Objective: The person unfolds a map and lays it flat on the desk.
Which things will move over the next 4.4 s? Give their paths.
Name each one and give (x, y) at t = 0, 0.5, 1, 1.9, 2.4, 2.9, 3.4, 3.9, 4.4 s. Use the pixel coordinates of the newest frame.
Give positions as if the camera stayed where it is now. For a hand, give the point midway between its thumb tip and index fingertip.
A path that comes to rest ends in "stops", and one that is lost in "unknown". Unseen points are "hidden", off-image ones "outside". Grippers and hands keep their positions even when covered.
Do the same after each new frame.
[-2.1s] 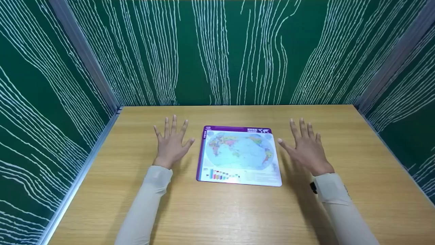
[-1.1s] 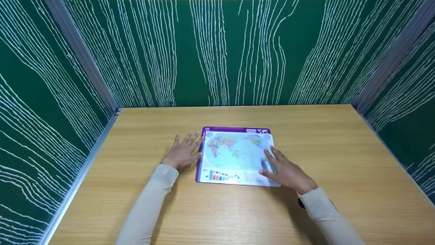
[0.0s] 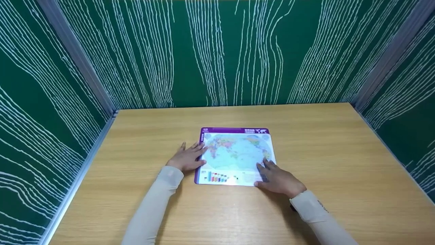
right hand: (265, 172) (265, 172) (266, 169) (268, 165) (269, 163) (269, 162) stops

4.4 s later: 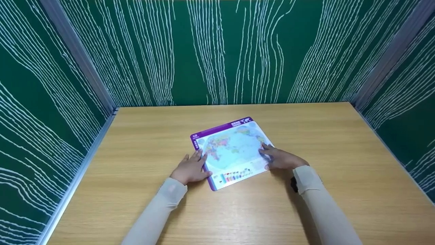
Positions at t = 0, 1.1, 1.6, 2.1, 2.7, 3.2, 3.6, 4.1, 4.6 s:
left hand: (219, 161) (216, 152) unknown
right hand: (270, 157) (262, 154) (249, 160) (242, 166) (239, 170) (240, 170) (241, 169) (244, 168) (247, 167)

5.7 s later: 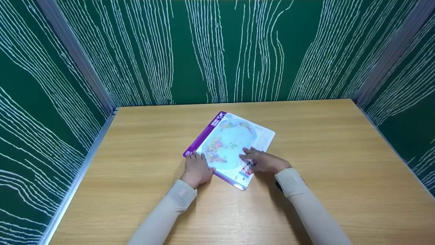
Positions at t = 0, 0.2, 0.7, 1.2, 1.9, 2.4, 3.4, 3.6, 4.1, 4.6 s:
left hand: (218, 159) (218, 159) (216, 159) (211, 150) (212, 143) (213, 145) (212, 152) (211, 153) (212, 156) (212, 158)
right hand: (252, 161) (252, 161) (252, 161) (248, 166) (240, 176) (241, 176) (255, 170) (256, 168) (260, 164) (262, 163)

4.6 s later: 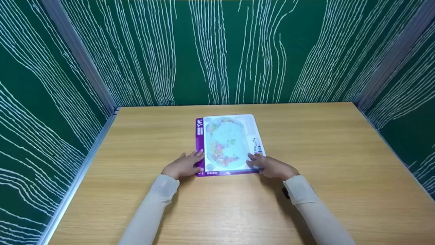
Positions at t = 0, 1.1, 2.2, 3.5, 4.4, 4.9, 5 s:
right hand: (263, 165) (240, 155) unknown

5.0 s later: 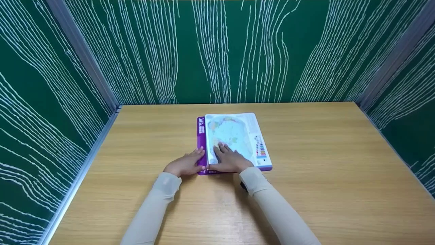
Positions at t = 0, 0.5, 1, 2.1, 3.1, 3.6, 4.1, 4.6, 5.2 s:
folding world map with purple border: (232, 143) (233, 142) (235, 141) (239, 140) (241, 139) (242, 138) (243, 136) stops
left hand: (214, 157) (214, 157) (214, 157) (213, 156) (206, 155) (202, 156) (198, 154) (192, 154) (184, 152)
right hand: (219, 154) (222, 151) (228, 148) (246, 144) unknown

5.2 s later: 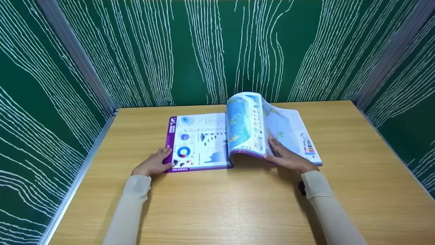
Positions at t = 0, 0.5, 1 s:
left hand: (181, 154) (175, 153) (169, 152)

